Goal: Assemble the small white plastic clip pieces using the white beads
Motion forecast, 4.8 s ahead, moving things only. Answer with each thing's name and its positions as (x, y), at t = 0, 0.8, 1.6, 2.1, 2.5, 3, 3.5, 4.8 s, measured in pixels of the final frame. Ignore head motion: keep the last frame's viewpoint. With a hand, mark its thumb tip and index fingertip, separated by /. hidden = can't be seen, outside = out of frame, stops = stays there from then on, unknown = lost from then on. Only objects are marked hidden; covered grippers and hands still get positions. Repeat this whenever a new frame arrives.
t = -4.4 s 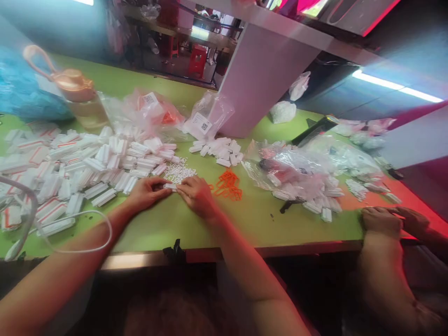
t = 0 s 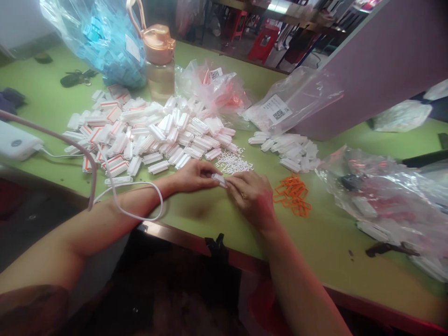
right hand: (227, 182)/(223, 181) (227, 172)/(228, 177) (225, 178)/(225, 181) (232, 169)/(231, 173) (229, 172)/(229, 176) (227, 178)/(224, 181) (229, 181)/(221, 178) (230, 173)/(230, 175)

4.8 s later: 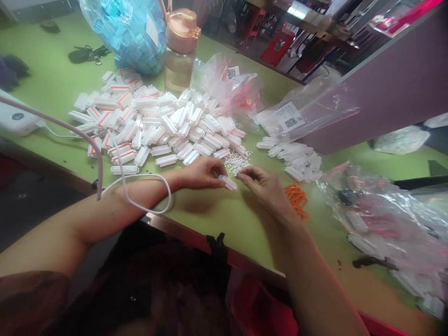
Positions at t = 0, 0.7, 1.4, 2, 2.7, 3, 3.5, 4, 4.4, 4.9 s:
right hand: (238, 174)/(236, 176) (233, 179)/(230, 179) (234, 181)/(229, 178) (234, 173)/(234, 177) (229, 174)/(229, 179) (231, 176)/(231, 181) (239, 175)/(230, 174) (226, 182)/(222, 176) (250, 177)/(246, 176) (245, 180)/(245, 183)

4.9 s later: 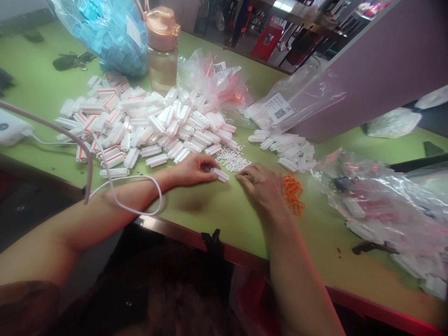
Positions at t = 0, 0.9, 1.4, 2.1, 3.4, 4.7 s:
right hand: (238, 175)/(239, 178) (228, 175)/(226, 176) (228, 176)/(225, 177) (248, 175)/(244, 179) (227, 177)/(225, 177) (231, 174)/(229, 178)

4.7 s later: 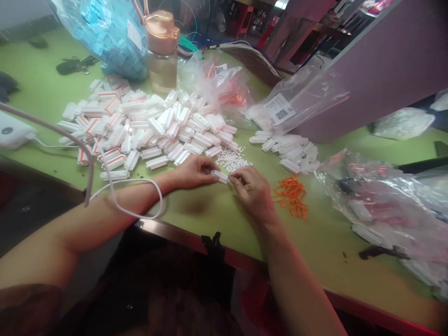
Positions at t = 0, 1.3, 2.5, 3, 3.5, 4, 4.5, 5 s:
right hand: (231, 176)/(230, 181) (249, 177)/(247, 179) (226, 175)/(225, 179) (223, 181)/(218, 176) (236, 173)/(231, 170) (240, 184)/(241, 192) (237, 175)/(237, 181) (228, 176)/(225, 180)

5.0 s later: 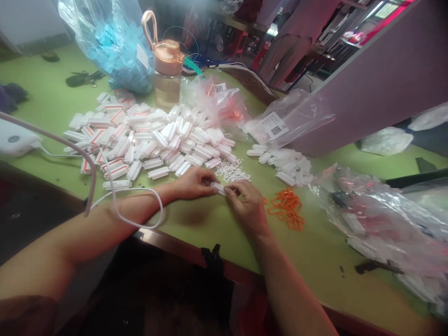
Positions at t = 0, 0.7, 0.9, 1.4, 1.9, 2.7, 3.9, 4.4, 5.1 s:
left hand: (218, 193)/(219, 187) (219, 190)/(218, 185) (219, 192)/(219, 187) (218, 193)/(219, 188) (219, 193)/(224, 178) (219, 194)/(223, 177) (219, 192)/(223, 177) (219, 194)/(221, 182) (219, 194)/(222, 184)
right hand: (227, 188)/(225, 191) (224, 194)/(219, 189) (242, 184)/(238, 185) (235, 189)/(234, 192) (223, 187)/(220, 188) (220, 192)/(215, 188) (229, 187)/(222, 181) (229, 190)/(228, 190) (223, 186)/(223, 190)

